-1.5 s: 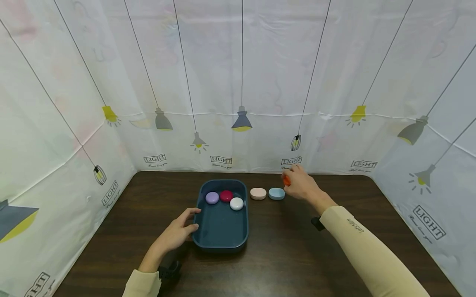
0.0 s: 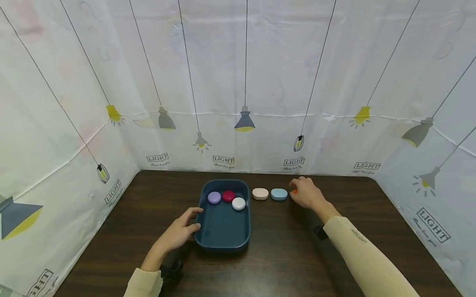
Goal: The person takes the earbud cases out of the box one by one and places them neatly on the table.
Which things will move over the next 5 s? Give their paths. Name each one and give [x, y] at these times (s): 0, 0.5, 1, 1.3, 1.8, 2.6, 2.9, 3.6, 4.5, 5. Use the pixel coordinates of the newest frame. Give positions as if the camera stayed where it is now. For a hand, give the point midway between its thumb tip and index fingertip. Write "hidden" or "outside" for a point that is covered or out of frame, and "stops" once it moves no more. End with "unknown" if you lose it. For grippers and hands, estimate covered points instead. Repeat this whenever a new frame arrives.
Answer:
dark red earbud case: [228, 196] [228, 196] [228, 196] [228, 196] [228, 196] [228, 196] [228, 196] [225, 198] [224, 204] [222, 208]
white earbud case: [239, 204] [239, 204] [239, 204] [239, 204] [239, 204] [239, 204] [239, 204] hidden [239, 217] hidden
right hand: [295, 189] [287, 186] [276, 187] [269, 187] [258, 187] [241, 185] [235, 187] [229, 198] [229, 205] [228, 210]

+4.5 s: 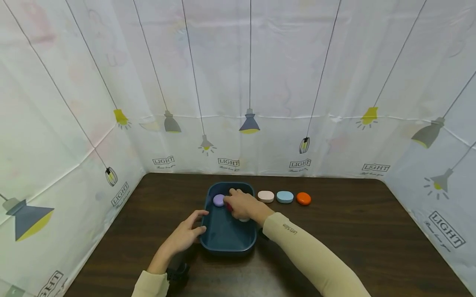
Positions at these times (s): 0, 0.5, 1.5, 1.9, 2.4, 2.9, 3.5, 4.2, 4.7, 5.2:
dark red earbud case: [229, 206] [227, 211] [232, 215] [239, 213] [251, 205] [262, 199] [263, 206] [263, 212] stops
right hand: [234, 207] [233, 212] [237, 216] [242, 213] [255, 205] [265, 199] [267, 207] [266, 212] [266, 207] [260, 203]

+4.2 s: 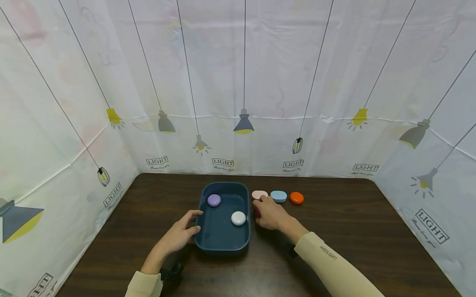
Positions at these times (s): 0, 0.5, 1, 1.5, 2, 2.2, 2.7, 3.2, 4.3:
white earbud case: [238, 219] [238, 219] [238, 219] [238, 219] [238, 219] [236, 219] [230, 219] [225, 219] [233, 209]
right hand: [260, 211] [260, 206] [254, 203] [240, 207] [234, 214] [233, 216] [233, 220] [228, 220] [235, 209]

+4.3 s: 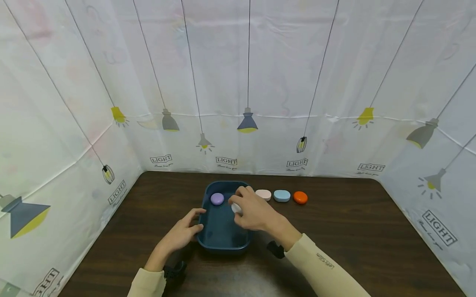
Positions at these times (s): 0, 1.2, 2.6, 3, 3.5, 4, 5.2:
white earbud case: [237, 208] [272, 200] [281, 211] stops
right hand: [238, 208] [274, 201] [283, 211] [281, 206] [271, 197] [255, 193] [223, 197]

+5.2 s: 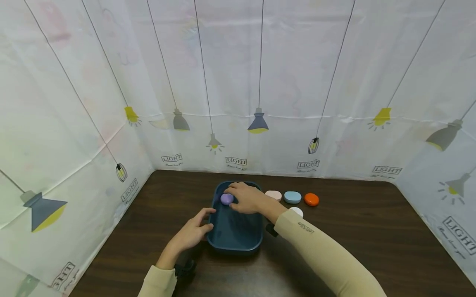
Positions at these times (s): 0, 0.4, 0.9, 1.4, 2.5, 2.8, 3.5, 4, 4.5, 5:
purple earbud case: [227, 199] [225, 200] [225, 202] [232, 209] [243, 216] [246, 217] [269, 210] [291, 202] [305, 202] [311, 210]
right hand: [233, 198] [230, 203] [231, 208] [236, 210] [247, 217] [251, 219] [271, 212] [293, 203] [306, 202] [312, 209]

